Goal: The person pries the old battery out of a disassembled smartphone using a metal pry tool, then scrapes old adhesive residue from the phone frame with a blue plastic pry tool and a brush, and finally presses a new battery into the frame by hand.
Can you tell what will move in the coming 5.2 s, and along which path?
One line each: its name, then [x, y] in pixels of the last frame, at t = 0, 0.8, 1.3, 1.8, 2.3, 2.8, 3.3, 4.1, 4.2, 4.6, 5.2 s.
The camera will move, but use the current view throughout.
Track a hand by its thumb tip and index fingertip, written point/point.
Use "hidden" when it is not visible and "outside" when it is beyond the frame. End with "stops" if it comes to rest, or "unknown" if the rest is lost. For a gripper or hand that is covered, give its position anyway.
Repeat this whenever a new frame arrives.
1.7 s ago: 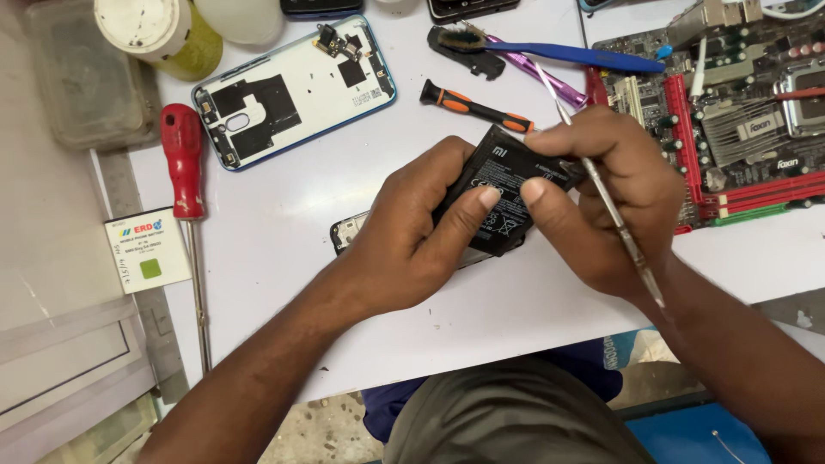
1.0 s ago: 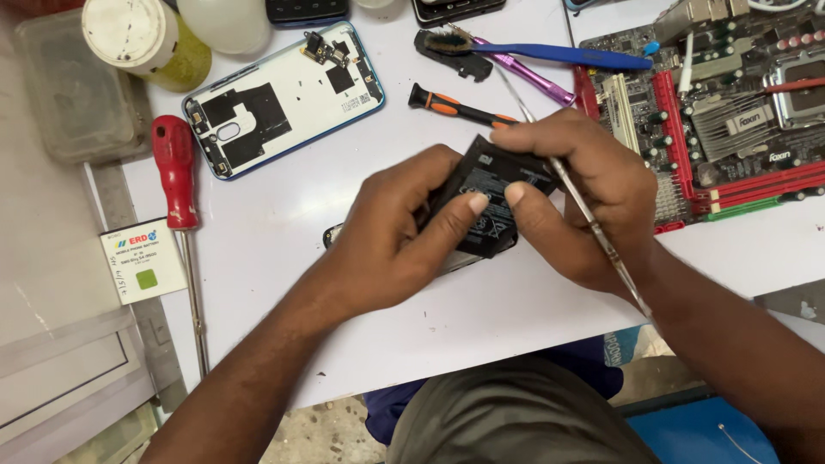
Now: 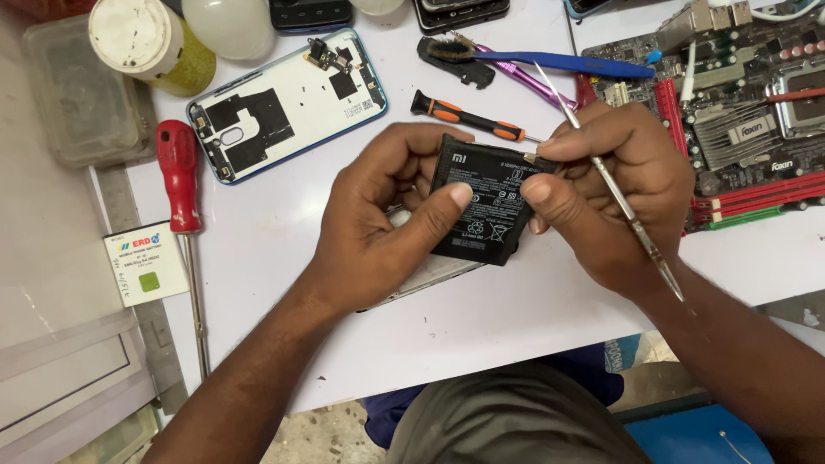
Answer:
black Mi phone battery: [487, 202] [613, 80] [677, 48] [715, 16] [775, 35] [734, 14] outside outside outside outside outside
metal pry tool: [616, 191] [731, 75] [806, 54] outside outside outside outside outside outside outside outside
left hand: [468, 184]/[467, 139] [591, 53]/[583, 38] [657, 38]/[654, 52] [682, 26]/[676, 42] [737, 50]/[736, 54] [713, 19]/[712, 24] outside outside outside outside [704, 6]/[707, 3]
right hand: [544, 176]/[566, 145] [663, 69]/[650, 48] [732, 24]/[711, 29] [780, 5]/[737, 34] [823, 30]/[793, 54] [799, 2]/[767, 28] outside outside outside outside outside/[762, 10]

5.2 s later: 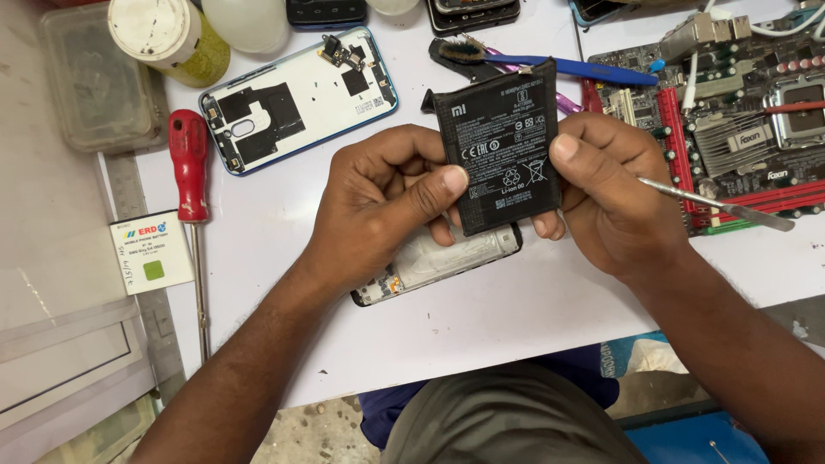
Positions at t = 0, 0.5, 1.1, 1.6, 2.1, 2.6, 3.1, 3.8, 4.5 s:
black Mi phone battery: [501, 150] [492, 170] [488, 172] [484, 175] [515, 160] [521, 150] [533, 142] [538, 131] [565, 108]
metal pry tool: [677, 191] [667, 216] [662, 218] [659, 221] [689, 204] [694, 192] [706, 183] [712, 171] [709, 156]
left hand: [449, 189]/[463, 178] [447, 184]/[462, 174] [436, 196]/[451, 185] [441, 208]/[453, 198] [473, 186]/[485, 175] [486, 181]/[498, 171] [488, 177]/[500, 167] [493, 155]/[502, 147] [528, 134]/[530, 128]
right hand: [566, 157]/[538, 178] [565, 153]/[540, 177] [554, 164]/[529, 187] [558, 177]/[531, 198] [587, 155]/[560, 178] [599, 152]/[570, 173] [600, 147]/[572, 168] [602, 125]/[575, 150] [622, 116]/[607, 98]

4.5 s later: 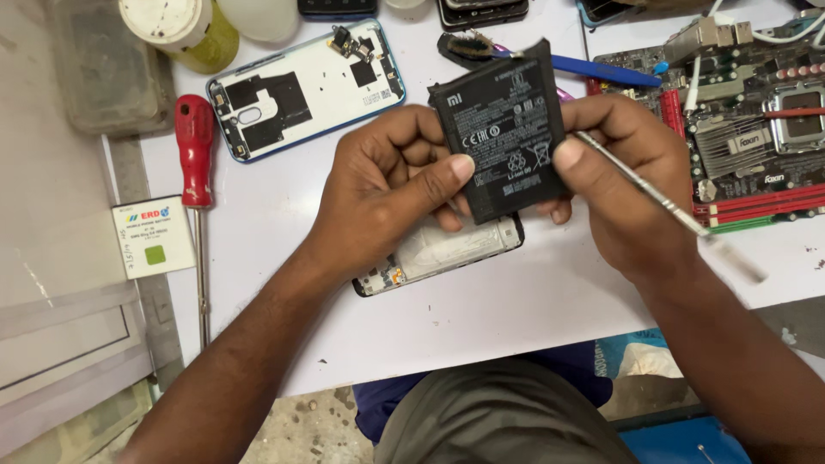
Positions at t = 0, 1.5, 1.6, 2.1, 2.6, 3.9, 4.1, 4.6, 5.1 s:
black Mi phone battery: [503, 134] [476, 103] [470, 102] [455, 112] [549, 102] [432, 100] [422, 60] [425, 29] [393, 70]
metal pry tool: [655, 193] [475, 221] [468, 213] [431, 232] [592, 204] [561, 87] [583, 105] outside [604, 24]
smartphone frame with empty battery bay: [436, 245] [299, 289] [292, 284] [272, 261] [374, 218] [438, 148] [450, 128] stops
left hand: [461, 162]/[466, 154] [247, 320]/[259, 295] [234, 331]/[249, 309] [219, 282]/[226, 249] [385, 269]/[363, 164] [416, 124]/outside [416, 89]/outside [422, 32]/outside [407, 102]/[370, 11]
right hand: [563, 146]/[550, 123] [382, 233]/[405, 144] [373, 229]/[392, 135] [340, 243]/[357, 150] [500, 205]/[530, 113] [503, 143]/[504, 32] [540, 98]/[525, 63] outside [571, 23]/[570, 21]

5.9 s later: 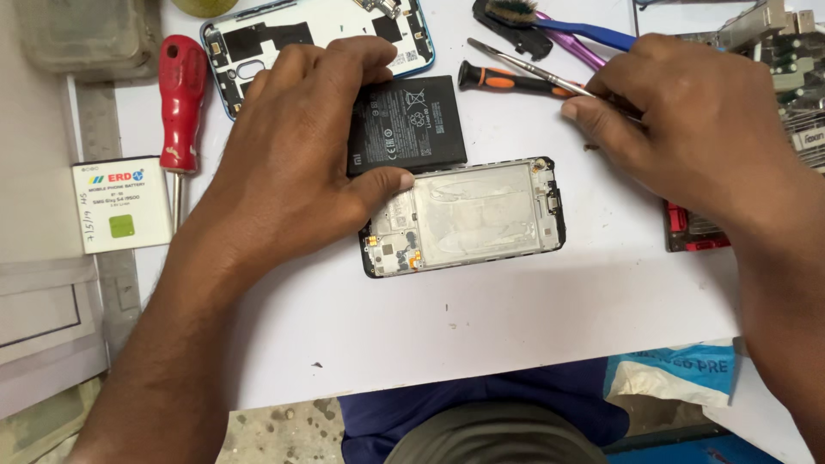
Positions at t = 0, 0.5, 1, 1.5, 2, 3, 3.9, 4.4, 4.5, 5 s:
black Mi phone battery: [402, 125] [397, 128] [393, 96] [401, 93] stops
metal pry tool: [574, 88] [545, 81] [510, 21] [447, 87] stops
smartphone frame with empty battery bay: [460, 218] [460, 218] [460, 218] [377, 119] [374, 164] [362, 222] [364, 243] [371, 227] [373, 228] [394, 235]
blue toothbrush: [599, 34] [566, 29] outside [525, 25] [489, 172] [417, 250] [391, 233] [399, 203] [404, 191] [451, 188]
left hand: [404, 188]/[381, 53] [392, 184]/[364, 63] [365, 132]/[341, 30] [364, 177]/[340, 106] [335, 236]/[317, 137] [308, 299]/[298, 187] [313, 311]/[321, 190] [318, 298]/[331, 175] [325, 294]/[334, 162] [345, 298]/[355, 160]
right hand: [570, 114]/[607, 97] [564, 74]/[584, 62] outside [528, 58]/[535, 31] [483, 194]/[497, 164] [460, 259]/[424, 251] [431, 239]/[397, 232] [429, 211]/[398, 200] [439, 202]/[406, 189] [485, 196]/[456, 181]

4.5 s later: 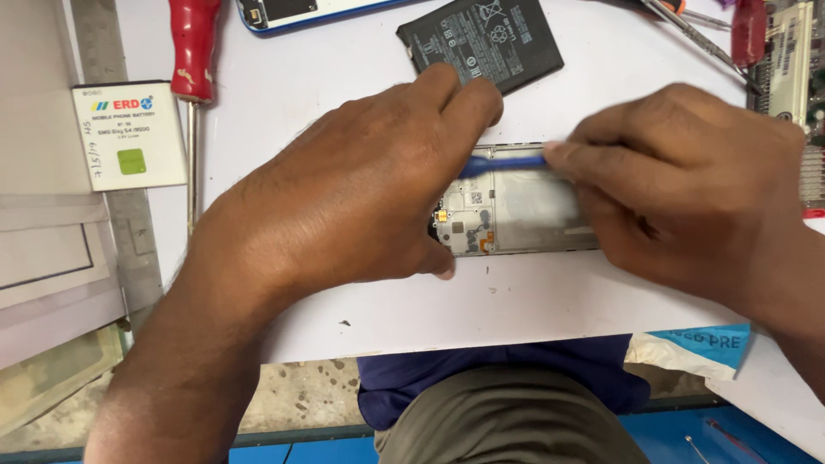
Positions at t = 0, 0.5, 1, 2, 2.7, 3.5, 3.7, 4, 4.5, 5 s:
smartphone frame with empty battery bay: [526, 201] [547, 207] [558, 206] [576, 211] [611, 229] [643, 251] [647, 259] [646, 262] [654, 270] [670, 267]
blue toothbrush: [552, 160] [602, 159] [605, 193] [618, 223] [624, 261] [662, 265] [665, 269] [663, 284] [672, 288] [687, 301]
left hand: [444, 266]/[478, 123] [464, 271]/[505, 122] [469, 274]/[493, 151] [486, 288]/[516, 163] [563, 217]/[524, 197] [598, 238]/[567, 224] [607, 249]/[571, 235] [598, 251]/[567, 242] [613, 260]/[578, 247] [625, 255]/[591, 242]
right hand: [589, 174]/[558, 158] [641, 170]/[615, 152] [648, 205]/[625, 185] [662, 243]/[636, 217] [659, 264]/[639, 262] [691, 272]/[679, 265] [701, 278]/[684, 268] [688, 292]/[680, 287] [705, 296]/[690, 289] [730, 311]/[708, 301]

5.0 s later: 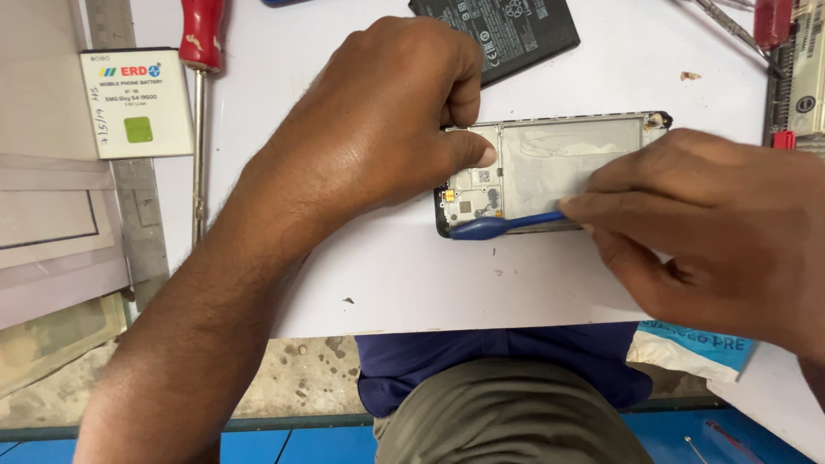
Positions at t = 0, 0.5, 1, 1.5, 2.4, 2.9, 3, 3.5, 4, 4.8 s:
smartphone frame with empty battery bay: [548, 175] [573, 166] [587, 175] [589, 186] [589, 188] [595, 211] [595, 213] [598, 190] [583, 169] [576, 107]
blue toothbrush: [565, 214] [585, 207] [616, 182] [612, 203] [617, 202] [599, 188] [605, 164] [604, 144] [586, 130] [578, 43]
left hand: [490, 156]/[442, 133] [511, 153]/[463, 131] [528, 160]/[495, 125] [530, 176]/[493, 149] [502, 269]/[483, 147] [509, 277]/[496, 171] [510, 283]/[495, 177] [515, 261]/[496, 159] [498, 238]/[478, 132] [492, 189]/[470, 71]
right hand: [611, 224]/[584, 211] [634, 221]/[610, 203] [660, 198]/[641, 176] [658, 220]/[634, 197] [649, 210]/[635, 193] [630, 192]/[616, 181] [637, 172]/[623, 161] [639, 154]/[622, 137] [620, 139]/[603, 123] [612, 49]/[598, 31]

